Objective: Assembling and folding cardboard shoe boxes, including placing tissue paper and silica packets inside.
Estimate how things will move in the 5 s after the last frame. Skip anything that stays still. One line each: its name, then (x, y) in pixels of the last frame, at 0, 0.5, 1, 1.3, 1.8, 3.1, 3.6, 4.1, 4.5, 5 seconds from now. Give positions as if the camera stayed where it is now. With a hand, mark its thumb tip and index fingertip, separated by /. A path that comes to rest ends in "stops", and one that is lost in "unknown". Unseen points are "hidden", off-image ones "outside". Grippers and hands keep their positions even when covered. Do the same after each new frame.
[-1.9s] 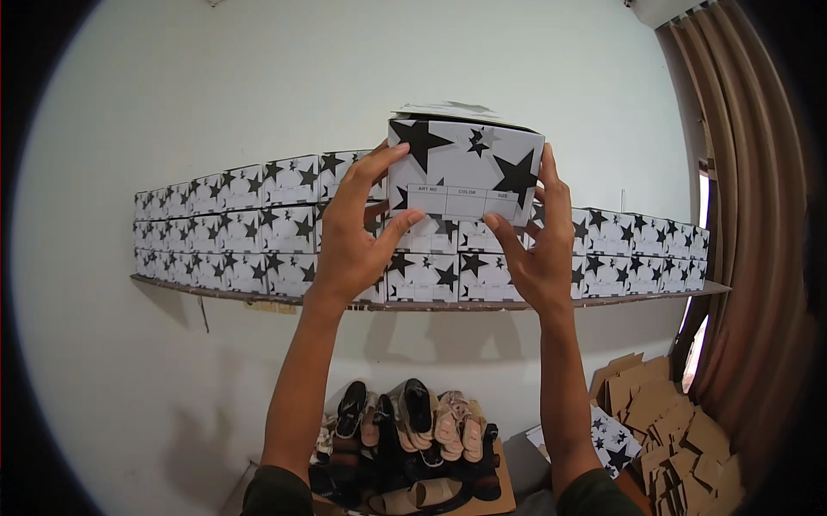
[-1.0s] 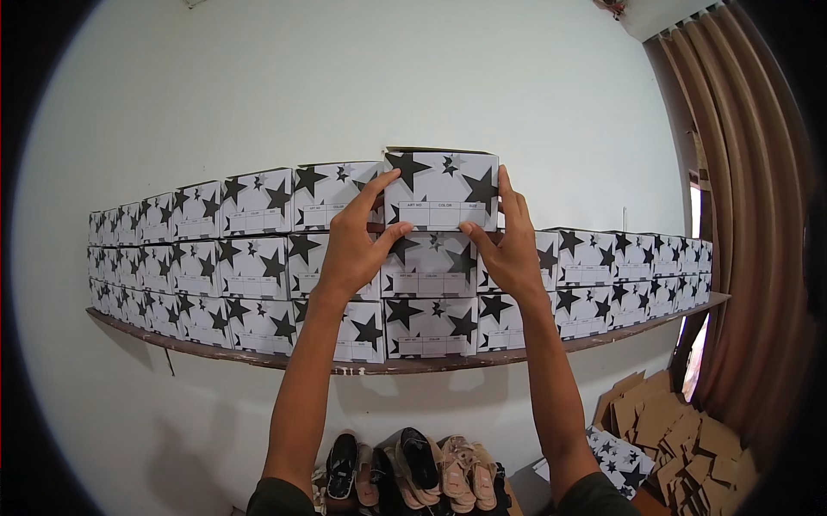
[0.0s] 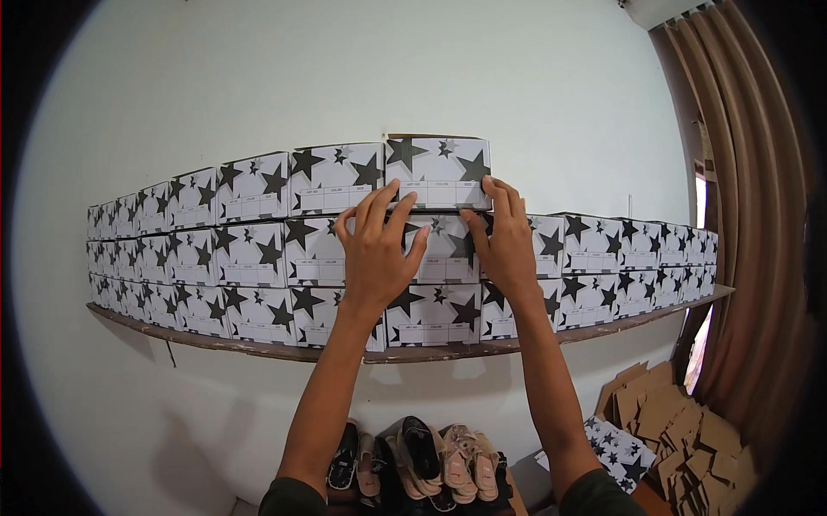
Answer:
foldable star-patterned shoe box: (618, 451) (618, 451) (618, 451) (618, 451) (618, 451) (618, 451) (609, 452) (626, 432) (644, 414) (699, 414)
left hand: (424, 232)/(411, 198) (432, 261)/(410, 212) (457, 496)/(452, 459) outside/(523, 499) outside (601, 497)/(598, 486) (604, 507)/(601, 491) (620, 493)/(618, 465) (625, 441)/(620, 429) (686, 418)/(685, 422)
right hand: (467, 211)/(489, 179) (453, 253)/(483, 200) (499, 465)/(533, 419) outside/(591, 498) outside (618, 494)/(625, 487) (623, 487)/(632, 480) (637, 453)/(638, 455) (631, 478)/(644, 447) (664, 483)/(669, 475)

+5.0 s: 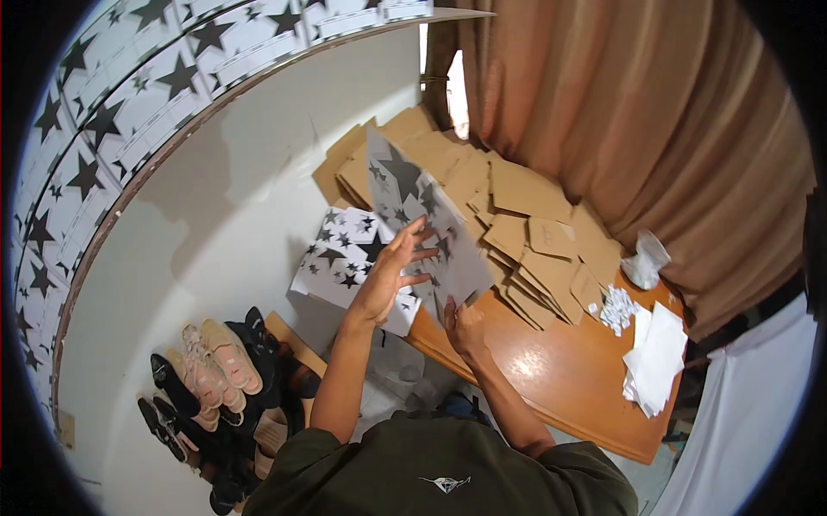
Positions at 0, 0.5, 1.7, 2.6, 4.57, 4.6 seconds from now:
foldable star-patterned shoe box: (426, 232) (572, 299) (639, 373) (644, 370) (624, 351) (622, 351)
left hand: (406, 236)/(423, 224) (548, 383)/(553, 306) (614, 369)/(616, 370) (622, 379)/(631, 344) (617, 356)/(615, 319) (614, 357)/(613, 320)
right hand: (445, 301)/(447, 290) (556, 337)/(558, 328) (613, 403)/(653, 371) (636, 358)/(674, 354) (622, 363)/(636, 346) (617, 366)/(632, 349)

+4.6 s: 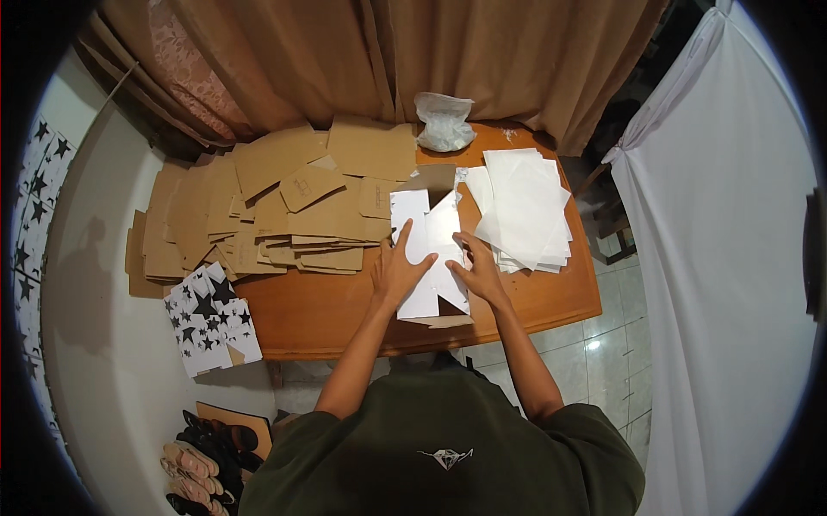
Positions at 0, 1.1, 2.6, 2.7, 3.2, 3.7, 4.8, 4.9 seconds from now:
foldable star-patterned shoe box: (430, 252) (417, 265) stops
left hand: (434, 258)/(407, 221) (420, 288)/(426, 276) (424, 285)/(414, 256) (424, 284)/(414, 256) (416, 256)/(399, 244) (416, 252)/(402, 243) (428, 274)/(386, 241) (422, 274)/(383, 240)
right hand: (448, 263)/(456, 233) (438, 301)/(442, 288) (434, 268)/(457, 240) (432, 241)/(449, 211) (426, 229)/(412, 225) (439, 235)/(420, 233) (438, 269)/(447, 264) (435, 268)/(448, 256)

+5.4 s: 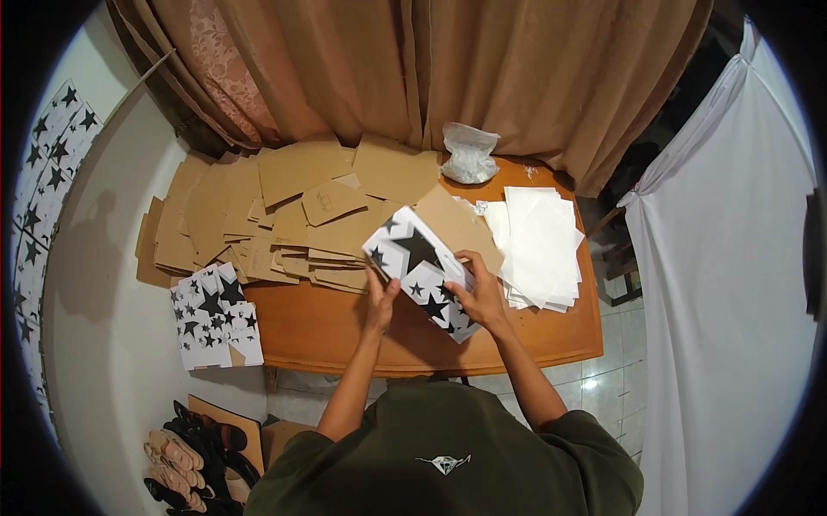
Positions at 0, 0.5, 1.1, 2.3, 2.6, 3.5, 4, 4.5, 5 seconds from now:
foldable star-patterned shoe box: (430, 268) (451, 278) (443, 292) (443, 288) (448, 279) stops
white tissue paper sheet: (539, 246) (539, 246) (539, 246) (539, 246) (539, 246) (545, 245) (538, 253) (548, 249) (526, 256)
left hand: (403, 282)/(368, 252) (402, 306)/(397, 298) (406, 325)/(388, 299) (406, 312)/(394, 292) (449, 300)/(437, 277) (528, 280)/(518, 268) (524, 285)/(522, 279) (537, 265)/(543, 260) (496, 269)/(452, 247)
right hand: (451, 283)/(462, 258) (458, 316)/(455, 309) (468, 330)/(502, 295) (491, 322)/(511, 303) (518, 317)/(536, 303) (558, 273)/(565, 259) (548, 273)/(556, 257) (575, 257)/(583, 258) (562, 254)/(564, 244)

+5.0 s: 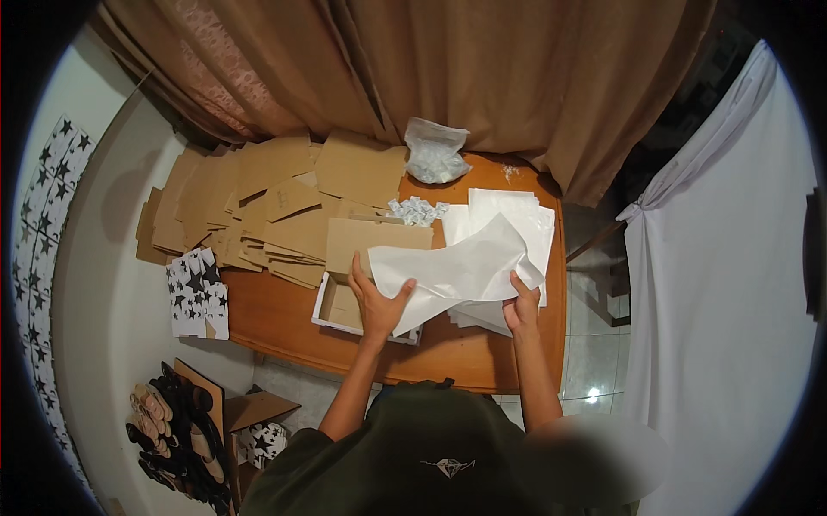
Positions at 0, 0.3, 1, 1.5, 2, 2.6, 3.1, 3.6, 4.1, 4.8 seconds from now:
foldable star-patterned shoe box: (351, 290) (351, 290) (351, 290) (351, 290) (351, 290) (351, 290) (367, 295) (365, 301) (361, 301) (346, 303)
white tissue paper sheet: (452, 273) (411, 279) (380, 298) (364, 296) (377, 299) (383, 311) (380, 319) (375, 324) (367, 326) (352, 323)
left hand: (413, 285)/(367, 257) (356, 297)/(331, 272) (328, 291)/(315, 265) (343, 293)/(344, 278) (364, 321)/(372, 290) (367, 327)/(381, 290) (356, 323)/(380, 299) (353, 326)/(374, 301) (347, 336)/(363, 312) (347, 351)/(337, 313)
right hand: (510, 273)/(520, 260) (476, 277)/(491, 262) (447, 323)/(453, 322) (406, 311)/(419, 292) (391, 323)/(391, 293) (402, 324)/(397, 294) (402, 319)/(392, 300) (393, 328)/(382, 307) (379, 338)/(379, 311) (371, 337)/(362, 311)

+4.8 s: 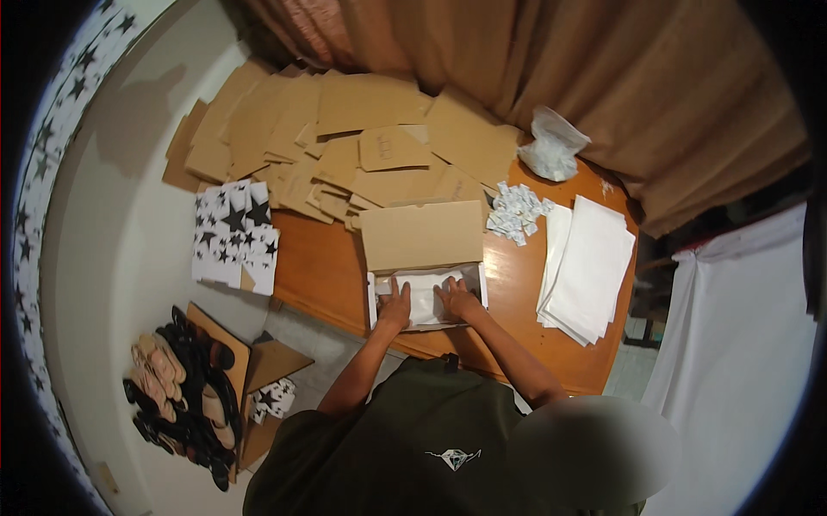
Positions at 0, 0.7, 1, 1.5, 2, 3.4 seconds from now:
small white silica packet: hidden hidden hidden (513, 243) (510, 250) (417, 302)
left hand: (409, 326)/(404, 284) (485, 280)/(480, 264) (507, 269)/(503, 256) (504, 247)/(505, 236) (501, 252)/(503, 246) (395, 274)/(388, 263)
right hand: (441, 317)/(434, 287) (497, 287)/(502, 267) (512, 279)/(517, 265) (512, 250)/(519, 239) (510, 256)/(513, 246) (449, 268)/(447, 257)

